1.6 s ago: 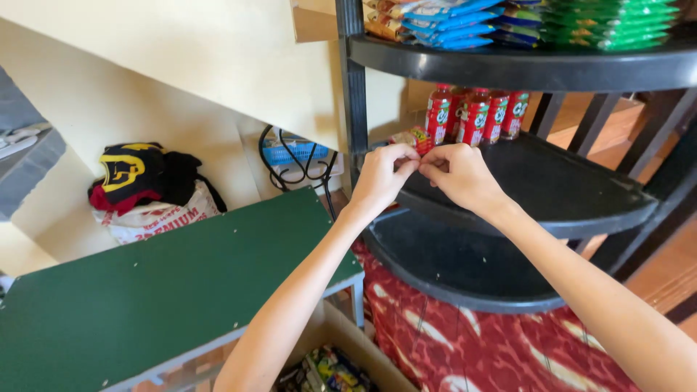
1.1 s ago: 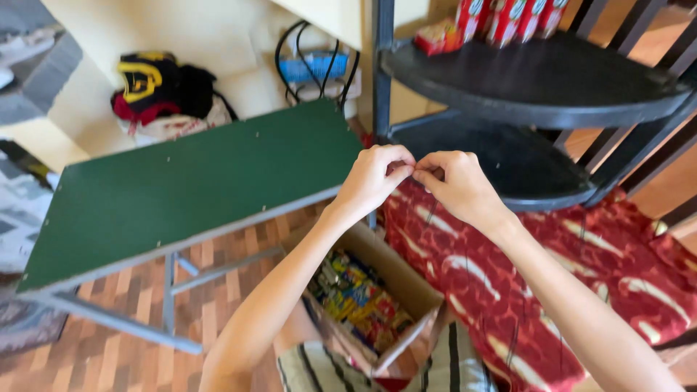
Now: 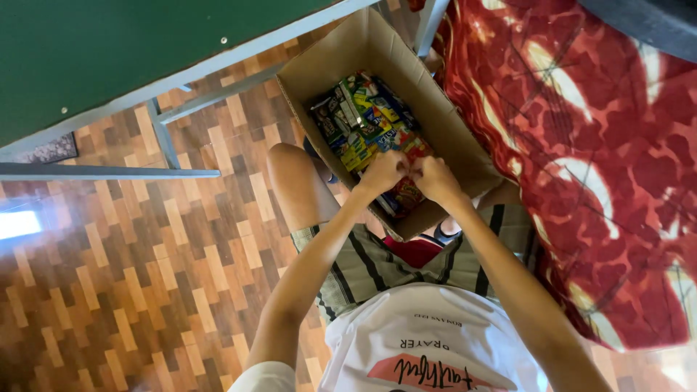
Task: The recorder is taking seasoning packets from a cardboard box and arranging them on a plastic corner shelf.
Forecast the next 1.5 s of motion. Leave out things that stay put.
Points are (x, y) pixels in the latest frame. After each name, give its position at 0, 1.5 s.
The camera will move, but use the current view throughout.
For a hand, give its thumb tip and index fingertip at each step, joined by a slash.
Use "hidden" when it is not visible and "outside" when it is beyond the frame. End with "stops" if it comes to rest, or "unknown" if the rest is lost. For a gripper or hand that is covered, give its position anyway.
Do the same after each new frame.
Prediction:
left hand: (404, 170)/(407, 168) (411, 161)/(414, 137)
right hand: (415, 174)/(412, 171) (418, 150)/(411, 153)

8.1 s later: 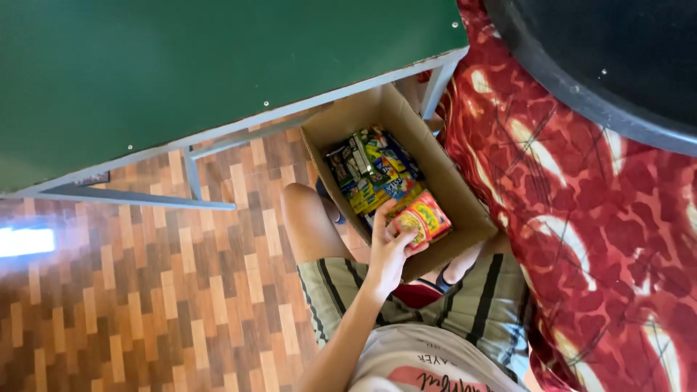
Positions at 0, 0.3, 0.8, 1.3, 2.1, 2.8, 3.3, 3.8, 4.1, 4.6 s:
red and yellow Ginisa seasoning packet: (421, 222) (436, 222) (428, 239) (446, 231) (450, 226) (451, 299) (455, 253) (524, 177) outside outside
left hand: (414, 230)/(399, 207) (431, 234)/(429, 223) (420, 224)/(427, 229) (440, 217)/(432, 222) (441, 213)/(431, 226) (453, 294)/(451, 292) (445, 268)/(445, 256) (490, 184)/(489, 171) (611, 64)/(606, 46) outside

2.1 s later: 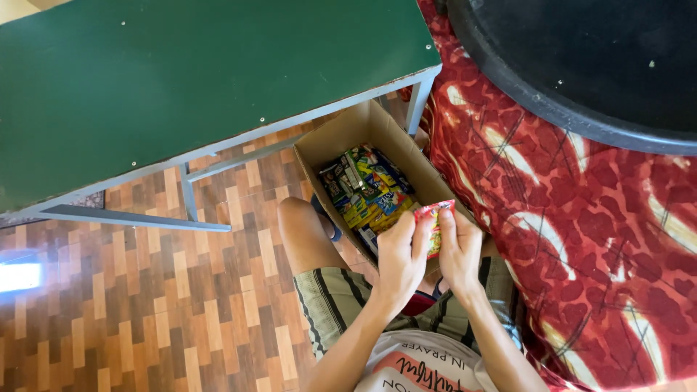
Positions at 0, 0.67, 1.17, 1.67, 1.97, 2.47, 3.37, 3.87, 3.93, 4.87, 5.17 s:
red and yellow Ginisa seasoning packet: (433, 226) (438, 297) (439, 252) (486, 175) (626, 66) outside outside outside outside outside outside
left hand: (425, 215)/(416, 229) (439, 292)/(439, 290) (432, 267)/(431, 256) (462, 184)/(461, 172) (545, 74)/(539, 59) outside outside outside outside outside outside
right hand: (447, 212)/(433, 218) (446, 317)/(446, 292) (446, 267)/(448, 251) (502, 194)/(509, 171) (626, 100)/(632, 72) outside outside outside outside outside outside

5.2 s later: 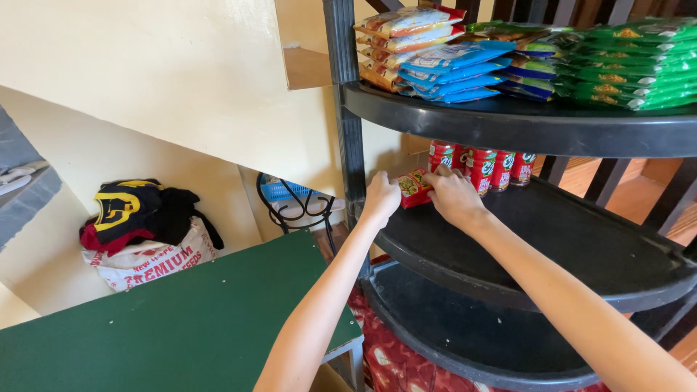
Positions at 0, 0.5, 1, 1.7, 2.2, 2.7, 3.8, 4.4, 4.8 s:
red and yellow Ginisa seasoning packet: (413, 184) (416, 184) (417, 198) hidden hidden hidden hidden hidden hidden
left hand: (393, 177)/(386, 170) (400, 185)/(399, 177) (414, 280)/(411, 271) outside outside outside outside outside outside
right hand: (433, 195)/(425, 180) (431, 194)/(429, 179) (422, 286)/(427, 282) outside outside outside outside outside outside

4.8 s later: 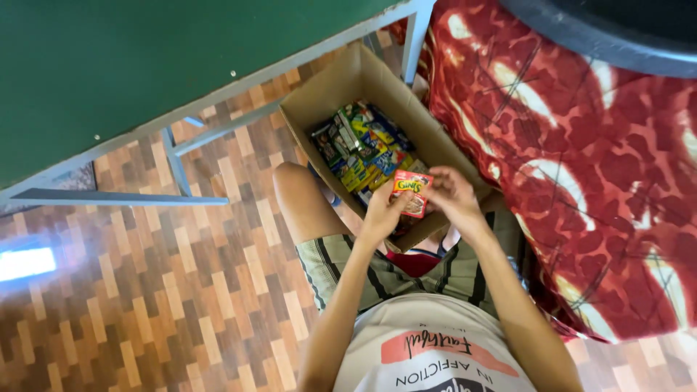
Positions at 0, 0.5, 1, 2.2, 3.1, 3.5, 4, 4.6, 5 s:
red Ginisa packet with brown dish picture: (411, 194) (418, 205) (423, 216) (417, 216) (417, 217) (419, 216) (420, 216) (422, 220) (420, 229)
left hand: (414, 196)/(413, 186) (412, 206)/(410, 214) (415, 213)/(411, 215) (408, 198)/(403, 213) (416, 215)/(411, 204) (416, 219)/(417, 212) (417, 220)/(417, 211) (409, 219)/(399, 199) (411, 221)/(404, 208)
right hand: (426, 188)/(428, 174) (427, 211)/(420, 219) (429, 220)/(424, 211) (427, 214)/(423, 203) (424, 222)/(421, 198) (427, 223)/(423, 202) (426, 225)/(423, 202) (431, 216)/(433, 195) (429, 223)/(430, 203)

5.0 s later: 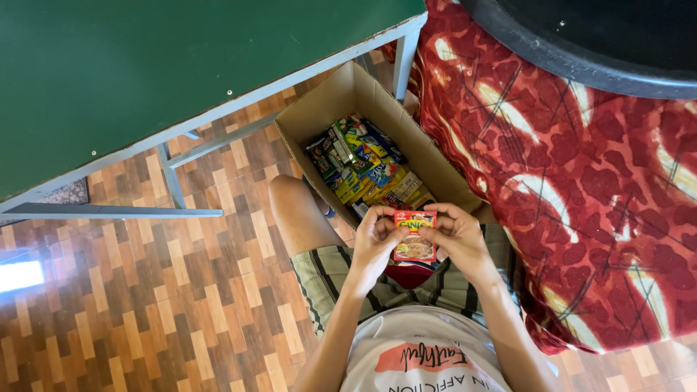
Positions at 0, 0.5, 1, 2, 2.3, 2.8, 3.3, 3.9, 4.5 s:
red Ginisa packet with brown dish picture: (415, 236) (417, 237) (423, 237) (475, 194) (553, 127) outside outside outside outside
left hand: (405, 229)/(398, 216) (407, 229)/(400, 227) (411, 240)/(413, 231) (450, 198)/(455, 185) (509, 130)/(513, 111) outside outside outside outside
right hand: (423, 231)/(424, 211) (423, 240)/(423, 219) (432, 243)/(434, 214) (507, 212)/(509, 174) (598, 152)/(629, 92) outside outside outside outside

